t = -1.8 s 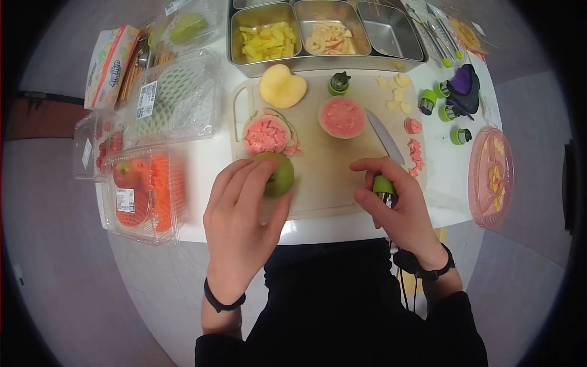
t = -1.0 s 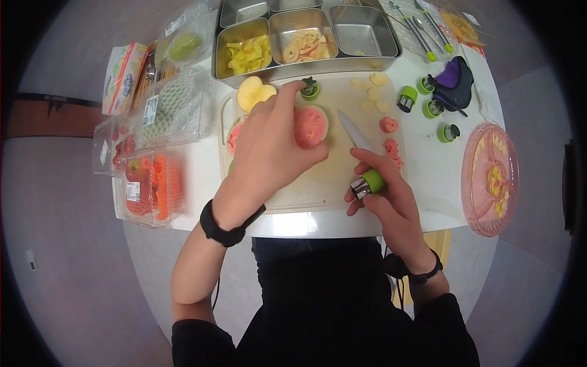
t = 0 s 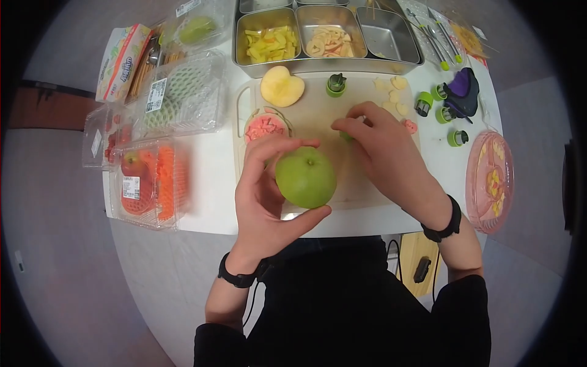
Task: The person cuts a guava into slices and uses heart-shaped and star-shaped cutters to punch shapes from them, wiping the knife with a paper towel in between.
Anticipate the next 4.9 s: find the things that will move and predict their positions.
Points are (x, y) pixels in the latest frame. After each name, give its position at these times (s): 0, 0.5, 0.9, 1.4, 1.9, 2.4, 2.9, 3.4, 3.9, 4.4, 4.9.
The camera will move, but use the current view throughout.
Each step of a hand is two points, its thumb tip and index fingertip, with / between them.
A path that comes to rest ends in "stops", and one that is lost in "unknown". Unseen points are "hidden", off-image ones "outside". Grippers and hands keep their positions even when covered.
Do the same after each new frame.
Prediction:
pink-fleshed guava half: (305, 177) (305, 176) (315, 182) (327, 182) (344, 178) (348, 174) (355, 182) (350, 183) (347, 174) (351, 175) (341, 175)
knife with cream handle: (384, 141) (384, 141) (387, 153) (393, 155) (405, 183) (399, 198) (403, 207) (404, 211) (402, 193) (387, 180) (377, 189)
left hand: (324, 208)/(300, 139) (308, 187)/(306, 148) (279, 168)/(315, 156) (349, 207)/(320, 147) (358, 196)/(355, 151) (360, 194)/(367, 155) (361, 205)/(376, 169) (367, 210)/(387, 177) (381, 192)/(366, 155) (375, 180)/(356, 154) (363, 179)/(344, 156)
right hand: (363, 145)/(341, 125) (395, 173)/(393, 148) (399, 181)/(399, 161) (403, 178)/(403, 152) (407, 206)/(408, 174) (399, 225)/(408, 190) (400, 236)/(409, 204) (400, 238)/(412, 209) (399, 227)/(413, 191) (387, 221)/(399, 179) (382, 229)/(388, 185)

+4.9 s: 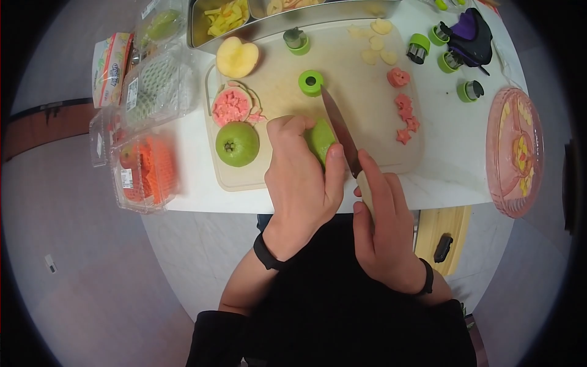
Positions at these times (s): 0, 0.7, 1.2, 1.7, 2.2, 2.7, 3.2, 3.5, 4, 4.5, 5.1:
pink-fleshed guava half: (321, 142) (313, 145) (309, 144) (311, 148) (312, 150) (310, 151) (311, 150) (312, 150) (310, 150) (309, 151) (305, 152)
knife with cream handle: (351, 158) (330, 154) (323, 164) (320, 165) (319, 167) (318, 167) (318, 167) (319, 166) (317, 166) (313, 160) (318, 180)
left hand: (335, 146)/(305, 120) (299, 131)/(296, 124) (300, 133)/(292, 128) (297, 131)/(288, 127) (297, 131)/(291, 130) (294, 133)/(291, 131) (296, 133)/(292, 130) (297, 131)/(293, 130) (294, 132)/(290, 128) (299, 135)/(288, 132) (293, 137)/(293, 135)
right hand: (366, 207)/(365, 153) (355, 218)/(342, 163) (352, 220)/(336, 173) (346, 219)/(333, 176) (349, 223)/(333, 181) (351, 223)/(332, 182) (349, 222)/(331, 181) (349, 222)/(332, 180) (347, 222)/(329, 182) (345, 213)/(327, 170) (340, 221)/(351, 198)

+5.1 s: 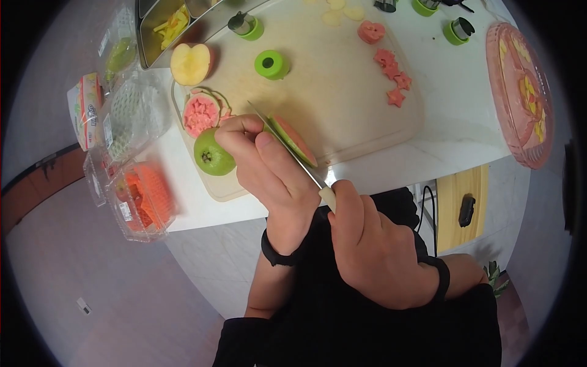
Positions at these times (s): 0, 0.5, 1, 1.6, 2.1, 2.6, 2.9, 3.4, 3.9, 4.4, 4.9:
pink-fleshed guava half: (278, 144) (275, 142) (274, 142) (274, 143) (272, 142) (271, 139) (270, 136) (269, 136) (269, 135) (271, 138) (256, 126)
knife with cream handle: (306, 171) (300, 160) (309, 175) (307, 175) (303, 174) (300, 162) (314, 174) (307, 160) (313, 154) (328, 158) (363, 138)
round pink guava slice: (293, 140) (293, 140) (293, 140) (293, 140) (293, 140) (293, 140) (293, 140) (288, 135) (288, 135) (313, 123) (320, 117)
left hand: (258, 132)/(261, 128) (260, 133)/(257, 127) (251, 131)/(257, 123) (258, 138)/(257, 129) (257, 137)/(257, 130) (255, 133)/(255, 126) (252, 129)/(253, 123) (247, 125)/(250, 123) (245, 123)/(249, 123) (235, 126)/(238, 120) (254, 133)/(224, 111)
right hand: (342, 212)/(347, 184) (333, 203)/(337, 183) (339, 212)/(344, 193) (338, 222)/(341, 195) (333, 217)/(336, 204) (326, 203)/(331, 191) (339, 216)/(342, 199) (333, 198)/(340, 196) (334, 189)/(345, 199) (350, 200)/(361, 196) (370, 188)/(365, 190)

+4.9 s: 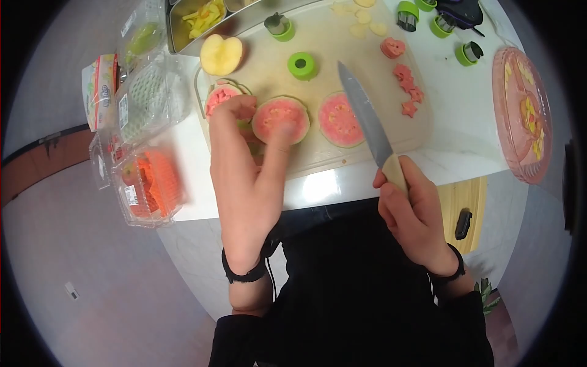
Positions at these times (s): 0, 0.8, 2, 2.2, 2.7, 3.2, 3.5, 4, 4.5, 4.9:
pink-fleshed guava half: (281, 121) (266, 79) (254, 89) stops
green-handled shape cutter: (302, 65) (302, 65) (343, 97) (347, 114) (342, 113) (342, 112) (335, 111) (332, 107) (334, 110) (329, 114)
knife with cream handle: (378, 142) (380, 78) (338, 51) stops
left hand: (283, 126)/(255, 102) (276, 94)/(255, 53) (325, 179)/(326, 150) (324, 176)/(324, 148) (323, 176)/(321, 148) (321, 175)/(319, 147) (320, 162)/(314, 133) (329, 152)/(319, 126) (328, 165)/(321, 132) (326, 180)/(320, 138)
right hand: (383, 187)/(378, 189) (396, 126)/(392, 80) (343, 109)/(325, 76) (350, 128)/(333, 99) (345, 126)/(327, 99) (339, 127)/(330, 102) (342, 125)/(329, 95) (341, 116)/(317, 95) (338, 118)/(319, 95) (341, 128)/(315, 99)

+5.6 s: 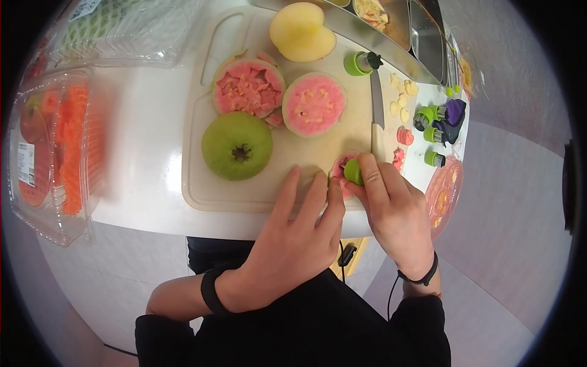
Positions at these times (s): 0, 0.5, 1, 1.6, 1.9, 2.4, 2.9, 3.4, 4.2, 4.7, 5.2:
green-handled shape cutter: (354, 171) (360, 173) (368, 193) (356, 191) (355, 190) (352, 191) (345, 193) (344, 192) (343, 189) stops
left hand: (325, 215)/(328, 195) (324, 218)/(331, 194) (322, 219)/(331, 196) (320, 219)/(328, 199) (320, 216)/(326, 200) (316, 216)/(323, 199) (316, 216)/(320, 199) (314, 217)/(321, 200) (312, 219)/(319, 198) stops
right hand: (354, 186)/(363, 153) (358, 188)/(372, 156) (362, 206)/(375, 176) (351, 203)/(364, 172) (350, 201)/(364, 175) (351, 203)/(361, 183) (345, 207)/(354, 181) (345, 207)/(353, 178) (334, 213)/(350, 171) (329, 211)/(346, 172) (330, 211)/(346, 161)

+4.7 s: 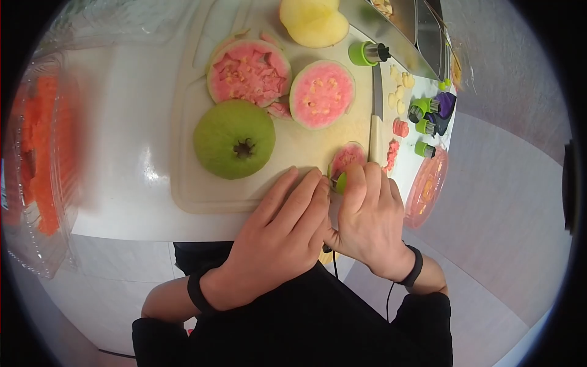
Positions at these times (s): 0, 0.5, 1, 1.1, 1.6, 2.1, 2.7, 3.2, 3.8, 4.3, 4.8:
green-handled shape cutter: (341, 183) (341, 183) (349, 187) (349, 187) (371, 186) (366, 190) (361, 191) (360, 191) (363, 191) hidden hidden
left hand: (316, 214)/(321, 193) (314, 217)/(321, 195) (313, 215)/(328, 199) (312, 214)/(327, 199) (312, 214)/(331, 193) (313, 215)/(333, 194) unknown
right hand: (328, 204)/(348, 165) (330, 204)/(349, 153) (348, 202)/(358, 167) (347, 201)/(358, 170) (369, 201)/(381, 172) (368, 204)/(373, 176) (362, 205)/(367, 176) (364, 204)/(365, 174) (384, 194)/(390, 172) (371, 129)/(371, 122) (361, 131)/(360, 124)

